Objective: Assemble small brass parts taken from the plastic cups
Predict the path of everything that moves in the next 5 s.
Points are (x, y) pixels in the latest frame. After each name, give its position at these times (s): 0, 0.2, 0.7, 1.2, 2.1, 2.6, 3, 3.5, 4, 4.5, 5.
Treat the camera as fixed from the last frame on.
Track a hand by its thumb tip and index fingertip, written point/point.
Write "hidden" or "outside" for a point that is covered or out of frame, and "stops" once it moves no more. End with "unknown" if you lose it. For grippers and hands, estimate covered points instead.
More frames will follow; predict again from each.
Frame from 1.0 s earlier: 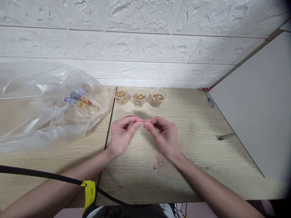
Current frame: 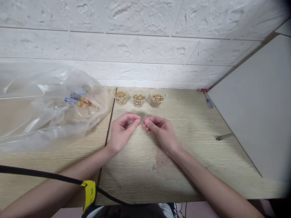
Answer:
left hand: (141, 120)/(140, 119) (140, 119)/(139, 119) (144, 122)/(141, 118) (144, 122)/(143, 121) (144, 122)/(142, 123) (144, 122)/(143, 124) (144, 121)/(142, 122) (142, 121)/(142, 124) (142, 124)/(141, 129) (142, 121)/(141, 127) (142, 118)/(136, 130)

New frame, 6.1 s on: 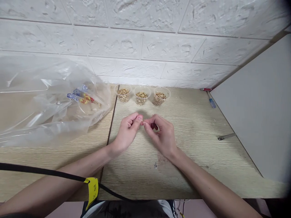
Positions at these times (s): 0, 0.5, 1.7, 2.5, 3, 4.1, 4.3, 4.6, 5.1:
small brass pin: (143, 122) (149, 115) (142, 123) (145, 118) (146, 120) (146, 121) (146, 119) (147, 119) (143, 123)
left hand: (146, 115)/(137, 127) (143, 117)/(143, 115) (146, 123)/(141, 112) (144, 117)/(138, 117) (145, 118)/(137, 120) (149, 120)/(140, 124) (149, 119)/(140, 120) (148, 121)/(144, 118) (143, 125)/(145, 121)
right hand: (145, 123)/(144, 127) (151, 116)/(150, 117) (146, 123)/(142, 124) (148, 118)/(147, 121) (148, 120)/(147, 123) (148, 121)/(146, 125) (147, 119)/(146, 122) (148, 118)/(147, 119) (144, 123)/(143, 126)

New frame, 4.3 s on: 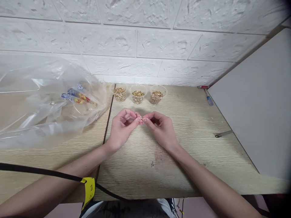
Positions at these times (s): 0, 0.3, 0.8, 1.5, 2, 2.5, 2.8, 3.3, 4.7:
small brass pin: (142, 118) (143, 118) (139, 122) (138, 123) (141, 118) stops
left hand: (144, 118)/(136, 119) (144, 120)/(140, 117) (140, 124)/(141, 120) (138, 125)/(141, 120) (142, 122)/(140, 121) (140, 120)/(140, 120) (136, 114)/(139, 110) (117, 91)/(121, 93) (139, 120)/(141, 119)
right hand: (143, 118)/(142, 121) (144, 117)/(144, 118) (140, 122)/(139, 125) (139, 122)/(139, 127) (142, 117)/(140, 118) (140, 119)/(141, 121) stops

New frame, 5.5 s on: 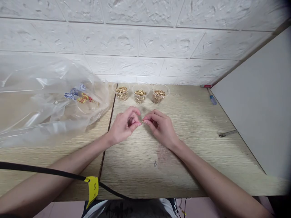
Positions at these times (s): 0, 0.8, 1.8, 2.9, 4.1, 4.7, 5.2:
small brass pin: (143, 122) (144, 118) (111, 94) hidden hidden hidden hidden
small brass cap: (140, 123) (142, 118) (108, 94) hidden hidden hidden hidden
small brass pin: hidden hidden hidden hidden (159, 87) (146, 113) (146, 114)
left hand: (141, 123)/(139, 116) (142, 119)/(139, 116) (107, 97)/(109, 97) (115, 88)/(115, 92) (143, 87)/(144, 90) (145, 115)/(144, 111) (146, 115)/(144, 114)
right hand: (145, 120)/(143, 123) (145, 117)/(144, 119) (156, 107)/(152, 104) (161, 91)/(158, 93) (163, 88)/(157, 89) (144, 117)/(144, 112) (145, 116)/(145, 114)

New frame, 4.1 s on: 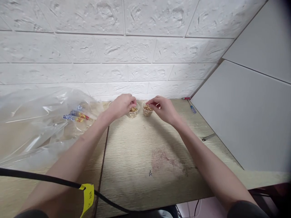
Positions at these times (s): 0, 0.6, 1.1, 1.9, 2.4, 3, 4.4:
small brass pin: (147, 105) (138, 127) (138, 128) (140, 125) (138, 128) stops
left hand: (134, 105)/(135, 108) (137, 129)/(137, 125) (138, 129)/(137, 128) (137, 128)/(136, 126) (137, 129)/(136, 128) (139, 132)/(137, 129) (136, 130)/(136, 130)
right hand: (149, 105)/(145, 106) (136, 130)/(136, 126) (137, 130)/(137, 128) (142, 125)/(142, 122) (138, 129)/(138, 125) (141, 130)/(141, 131) (138, 129)/(139, 130)

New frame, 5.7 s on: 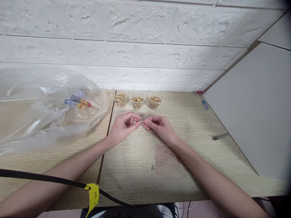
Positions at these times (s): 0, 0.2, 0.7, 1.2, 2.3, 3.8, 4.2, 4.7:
left hand: (141, 122)/(140, 121) (139, 122)/(139, 123) (141, 125)/(141, 126) (141, 125)/(142, 126) (120, 96)/(122, 99) (140, 123)/(139, 124) (140, 124)/(140, 126) (139, 123)/(138, 122)

